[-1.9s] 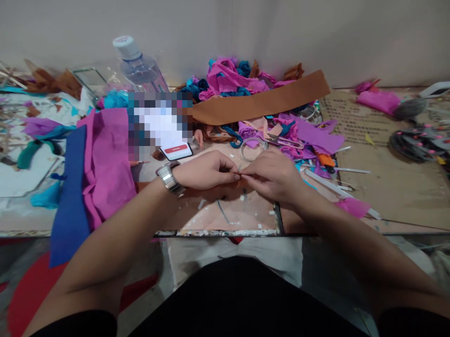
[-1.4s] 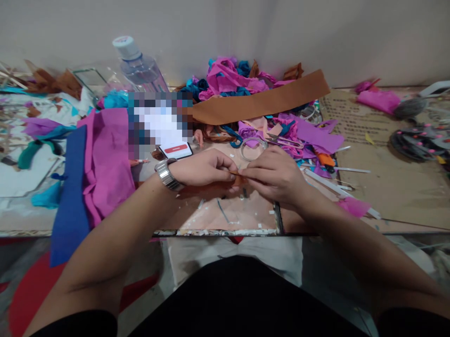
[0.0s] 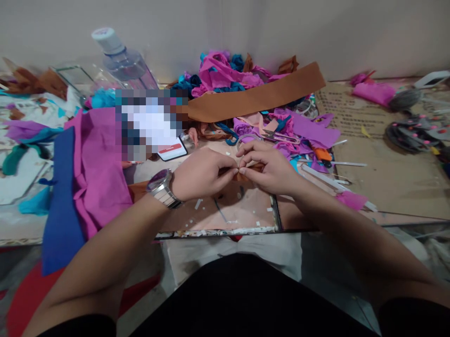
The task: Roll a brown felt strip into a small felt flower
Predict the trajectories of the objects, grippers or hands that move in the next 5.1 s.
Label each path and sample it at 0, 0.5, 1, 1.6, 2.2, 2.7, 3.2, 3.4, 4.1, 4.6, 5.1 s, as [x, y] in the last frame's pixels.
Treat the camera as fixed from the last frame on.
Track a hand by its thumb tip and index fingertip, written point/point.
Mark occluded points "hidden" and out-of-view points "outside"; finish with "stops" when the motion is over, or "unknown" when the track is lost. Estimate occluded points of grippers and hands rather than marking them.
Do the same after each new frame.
left hand: [235, 170]/[230, 179] [236, 169]/[235, 176] [236, 167]/[236, 173] [237, 168]/[236, 174] [236, 172]/[234, 177] [232, 171]/[225, 179] [234, 177]/[227, 183] [235, 178]/[229, 184] [237, 172]/[234, 186] [237, 170]/[232, 181] [235, 177]/[234, 186]
right hand: [241, 169]/[241, 172] [242, 167]/[242, 169] [242, 166]/[242, 167] [243, 165]/[244, 169] [248, 169]/[249, 173] [249, 174]/[243, 172] [240, 173]/[235, 173] [241, 171]/[235, 170] [242, 175]/[233, 174] [241, 173]/[235, 172] [243, 176]/[232, 174]

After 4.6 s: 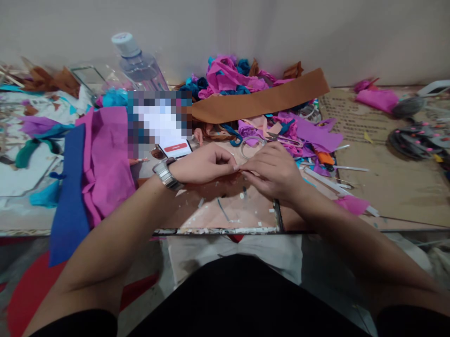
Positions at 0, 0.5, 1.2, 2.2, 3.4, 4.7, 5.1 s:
brown felt strip: [238, 172] [237, 173] [235, 178] [240, 170] [248, 169] [230, 151] [251, 140]
left hand: [242, 170]/[236, 181] [240, 177]/[238, 185] [244, 169]/[242, 183] [242, 165]/[239, 168] [244, 165]/[243, 167] [195, 157]/[202, 164] [190, 156]/[197, 165]
right hand: [246, 174]/[239, 172] [247, 176]/[236, 174] [247, 174]/[242, 172] [244, 168]/[243, 168] [248, 165]/[248, 169] [272, 147]/[275, 150] [317, 118]/[319, 122]

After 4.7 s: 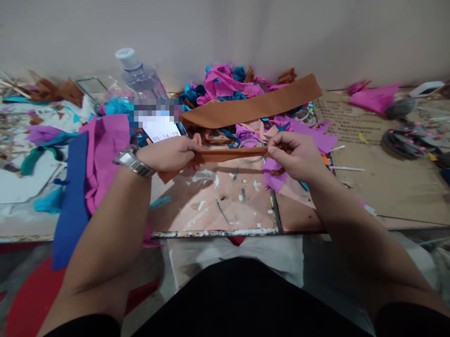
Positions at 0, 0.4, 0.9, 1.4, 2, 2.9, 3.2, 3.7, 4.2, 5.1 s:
brown felt strip: [229, 154] [248, 143] [213, 138] [241, 165] [247, 170] [217, 170] [235, 171] [241, 179] [243, 182] [238, 184]
left hand: [194, 161]/[202, 168] [190, 160]/[197, 169] [118, 133]/[123, 125] [234, 153]/[234, 157] [248, 173]/[238, 185] unknown
right hand: [269, 150]/[271, 153] [310, 122]/[313, 126] [287, 137]/[289, 140] [258, 164]/[258, 167] [261, 168]/[261, 170] [267, 161]/[267, 164] [255, 170]/[256, 172] [249, 176]/[245, 178] [253, 169]/[246, 170] [241, 181]/[242, 182]

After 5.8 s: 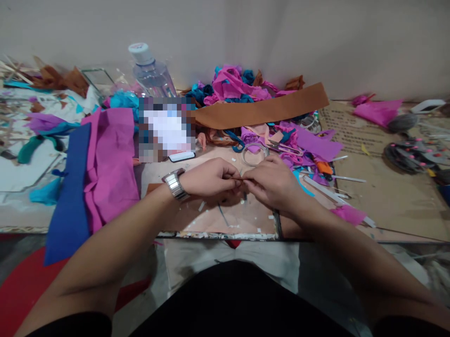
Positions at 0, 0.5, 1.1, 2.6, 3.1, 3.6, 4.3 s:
brown felt strip: [240, 183] [239, 179] [240, 180] [218, 194] [240, 178] [242, 177] [244, 179]
left hand: [240, 185]/[240, 192] [238, 181]/[241, 187] [235, 182]/[236, 189] [245, 186]/[235, 194] [237, 176]/[235, 182] [242, 176]/[236, 183] [243, 178]/[237, 182]

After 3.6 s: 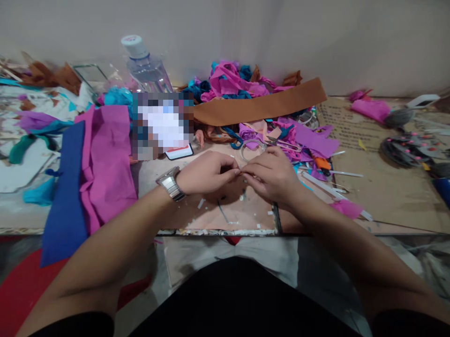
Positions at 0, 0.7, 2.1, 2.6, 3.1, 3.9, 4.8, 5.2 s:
brown felt strip: [240, 173] [243, 176] [238, 168] [234, 171] [240, 172] [214, 173] [238, 173] [238, 174]
left hand: [241, 172]/[235, 180] [242, 174]/[236, 179] [218, 178]/[223, 180] [229, 180]/[234, 171] [229, 176]/[226, 183] [149, 150]/[154, 150] [239, 176]/[234, 183] [240, 177]/[236, 185]
right hand: [246, 174]/[242, 173] [246, 175]/[246, 178] [260, 167]/[261, 170] [257, 169]/[259, 172] [254, 171]/[256, 173] [263, 167]/[265, 170] [243, 176]/[240, 176] [241, 175]/[238, 176]

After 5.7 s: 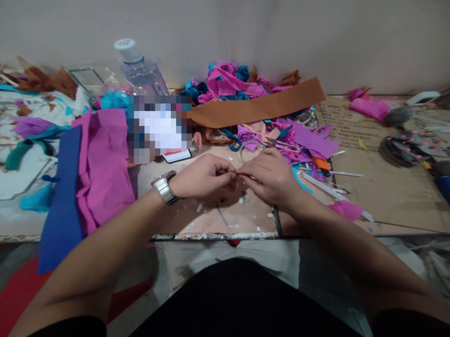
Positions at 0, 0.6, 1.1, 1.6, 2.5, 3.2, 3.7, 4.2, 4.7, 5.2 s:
brown felt strip: [236, 173] [236, 175] [236, 171] [240, 175] [237, 179] [234, 180] [233, 180] [232, 181] [233, 180] [237, 177]
left hand: [235, 179]/[238, 186] [236, 177]/[235, 184] [234, 171]/[234, 174] [237, 175]/[235, 176] [233, 184]/[227, 191] [232, 184]/[228, 191] [234, 186]/[232, 193] [238, 187]/[236, 196] [234, 183]/[232, 192] [233, 181]/[226, 186]
right hand: [244, 176]/[238, 177] [243, 179]/[235, 177] [242, 171]/[239, 172] [246, 173]/[244, 176] [244, 178]/[244, 179] [238, 180]/[237, 182] [238, 181]/[235, 182] [241, 185]/[235, 186] [241, 183]/[236, 183] [241, 179]/[240, 183]

